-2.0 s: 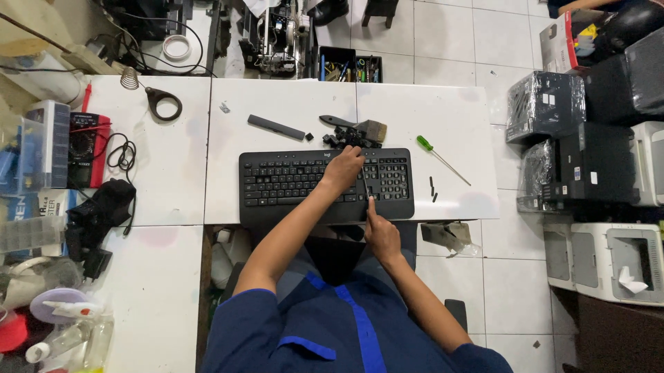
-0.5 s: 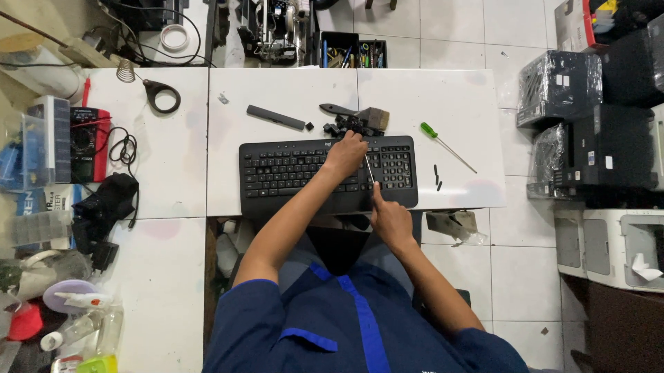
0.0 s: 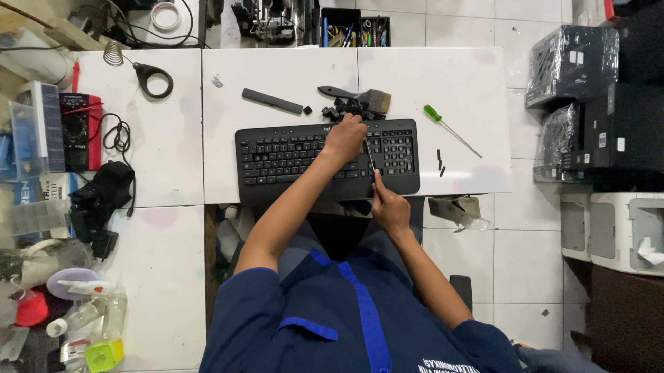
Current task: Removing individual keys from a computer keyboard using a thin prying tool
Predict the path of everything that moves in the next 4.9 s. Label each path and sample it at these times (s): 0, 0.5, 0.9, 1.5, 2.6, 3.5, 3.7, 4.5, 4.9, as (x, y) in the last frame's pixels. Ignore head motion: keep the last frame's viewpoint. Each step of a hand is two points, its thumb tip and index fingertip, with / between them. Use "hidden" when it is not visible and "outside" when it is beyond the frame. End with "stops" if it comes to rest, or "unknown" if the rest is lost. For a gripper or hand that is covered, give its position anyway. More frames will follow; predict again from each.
black-handled thin screwdriver: (373, 167) (379, 170) (380, 170) (392, 155) (378, 169) (383, 169) (386, 169) (398, 145) (391, 157)
left hand: (362, 141)/(359, 135) (360, 137)/(357, 135) (362, 133)/(362, 128) (353, 121)/(360, 116) (366, 133)/(367, 131) (365, 125)/(366, 121) (363, 121)/(365, 117) (374, 135)/(375, 130) (375, 133)/(376, 129)
right hand: (375, 188)/(374, 168) (380, 191)/(379, 173) (381, 190)/(380, 173) (404, 176)/(396, 166) (376, 190)/(379, 170) (381, 188)/(382, 172) (386, 186)/(386, 170) (411, 160)/(408, 157) (400, 177)/(397, 159)

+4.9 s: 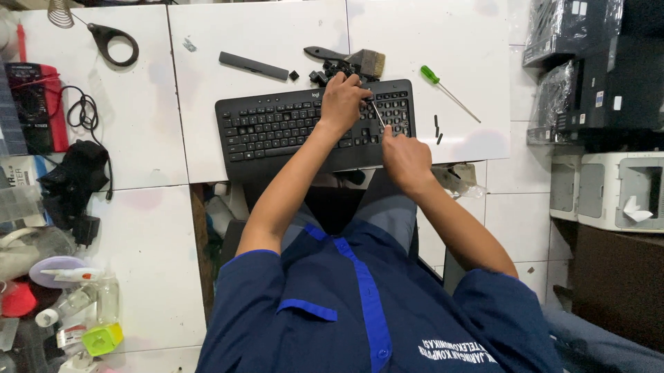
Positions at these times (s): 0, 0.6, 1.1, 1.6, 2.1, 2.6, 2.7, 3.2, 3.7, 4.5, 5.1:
black-handled thin screwdriver: (385, 127) (394, 117) (381, 135) (376, 138) (377, 138) (364, 144) (359, 147) (371, 180) (365, 177) (352, 184) (354, 183)
small black keycap: hidden hidden hidden hidden hidden (325, 82) (314, 93) hidden hidden hidden hidden
small black keycap: hidden hidden hidden hidden hidden hidden hidden (338, 144) (338, 144) (341, 144) (320, 86)
left hand: (366, 100)/(367, 95) (368, 103)/(369, 94) (376, 95)/(366, 95) (365, 97)/(361, 96) (363, 99)/(364, 94) (333, 81)/(333, 75) (322, 91)/(323, 86) (336, 154)/(335, 131) (337, 153)/(340, 133) (338, 150)/(340, 140) (325, 87)/(321, 81)
right hand: (394, 149)/(391, 129) (407, 134)/(403, 134) (380, 158)/(384, 139) (376, 157)/(377, 139) (375, 156)/(376, 138) (368, 167)/(366, 142) (365, 169)/(360, 147) (388, 198)/(378, 182) (379, 194)/(369, 179) (354, 199)/(349, 185) (356, 200)/(355, 184)

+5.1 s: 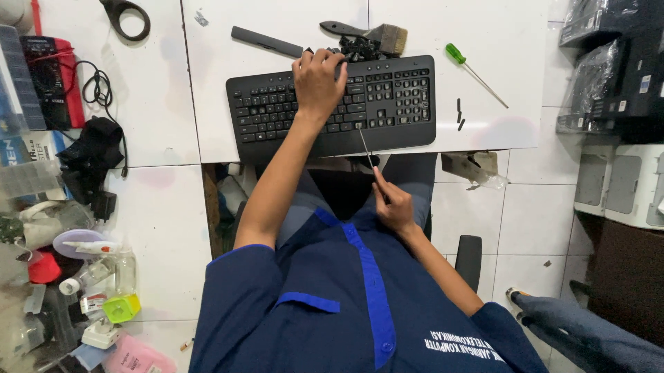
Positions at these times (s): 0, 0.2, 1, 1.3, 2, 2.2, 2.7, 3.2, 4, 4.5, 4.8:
small black keycap: (340, 62) (340, 52) (315, 41) stops
small black keycap: hidden hidden hidden hidden hidden hidden hidden (347, 126) (336, 60) hidden hidden
left hand: (346, 64)/(341, 57) (343, 53)/(343, 44) (342, 106)/(351, 87) (344, 111)/(353, 91) (345, 114)/(354, 93) (346, 114)/(355, 91) (352, 132)/(359, 113) (353, 122)/(329, 125) (348, 53)/(338, 54) (360, 120)/(366, 112) (359, 123)/(366, 114)

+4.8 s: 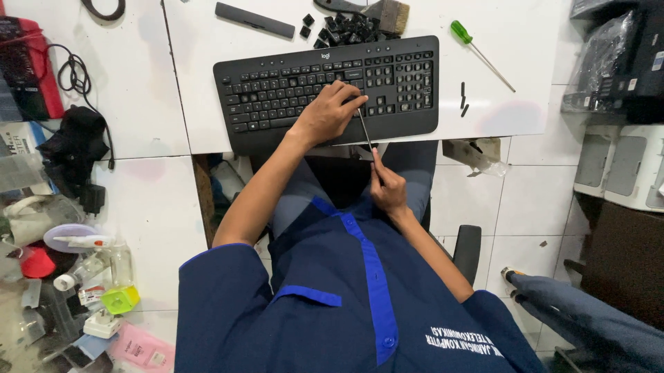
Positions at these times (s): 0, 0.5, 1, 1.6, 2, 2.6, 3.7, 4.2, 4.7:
small black keycap: hidden hidden hidden hidden hidden hidden (356, 98) (364, 91) (331, 53)
left hand: (356, 109)/(364, 100) (356, 110)/(364, 100) (357, 107)/(365, 95) (340, 113)/(344, 98) (353, 112)/(350, 98) (356, 108)/(350, 103) (345, 95)/(348, 99) (360, 91)/(361, 91) (339, 56)/(338, 42)
right hand: (373, 166)/(372, 150) (375, 168)/(375, 152) (377, 168)/(377, 153) (368, 171)/(365, 154) (367, 178)/(362, 154) (371, 175)/(364, 150) (377, 163)/(376, 146) (382, 169)/(381, 152) (378, 165)/(374, 144)

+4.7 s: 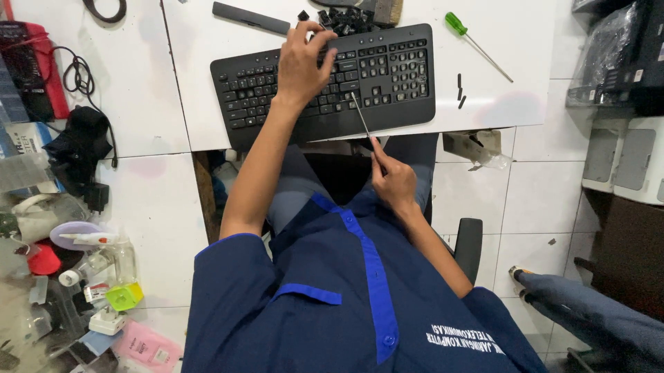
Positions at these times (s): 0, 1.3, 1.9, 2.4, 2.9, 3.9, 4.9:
wide black keycap: hidden hidden hidden hidden hidden (350, 77) (328, 21)
left hand: (334, 50)/(332, 36) (344, 86)/(347, 86) (350, 89)/(350, 84) (345, 34)/(348, 20) (325, 62)/(325, 45) (350, 82)/(354, 69) (327, 27)/(325, 18)

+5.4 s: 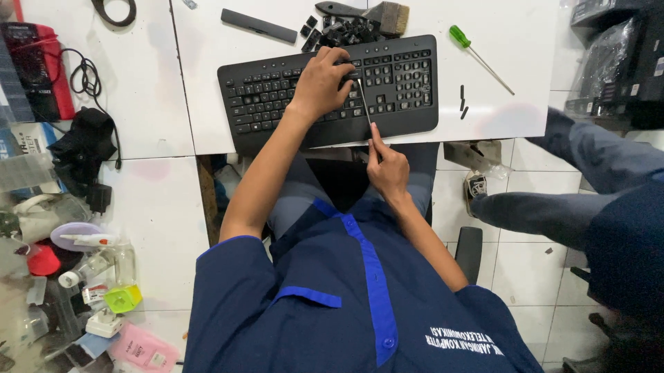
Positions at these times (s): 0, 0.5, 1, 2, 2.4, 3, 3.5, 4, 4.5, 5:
black-handled thin screwdriver: (370, 123) (368, 125) (368, 126) (363, 125) (362, 125) (369, 129) (367, 132) (363, 134) stops
wide black keycap: (354, 74) hidden hidden (355, 69) (357, 74) (340, 30) hidden hidden hidden hidden
small black keycap: hidden hidden hidden hidden hidden hidden hidden (344, 86) (344, 86) (330, 40)
left hand: (352, 81)/(351, 70) (353, 80)/(353, 76) (353, 79)/(357, 70) (350, 72)/(361, 65) (358, 77)/(359, 75) (343, 31)/(341, 19) (342, 92)/(341, 77) (344, 91)/(342, 80) (345, 94)/(340, 84) (339, 44)/(330, 32)
right hand: (371, 144)/(371, 124) (368, 143)/(370, 126) (369, 146)/(369, 128) (365, 146)/(365, 125) (369, 149)/(364, 126) (372, 150)/(371, 130) (373, 153)/(367, 132) (369, 156)/(365, 135) stops

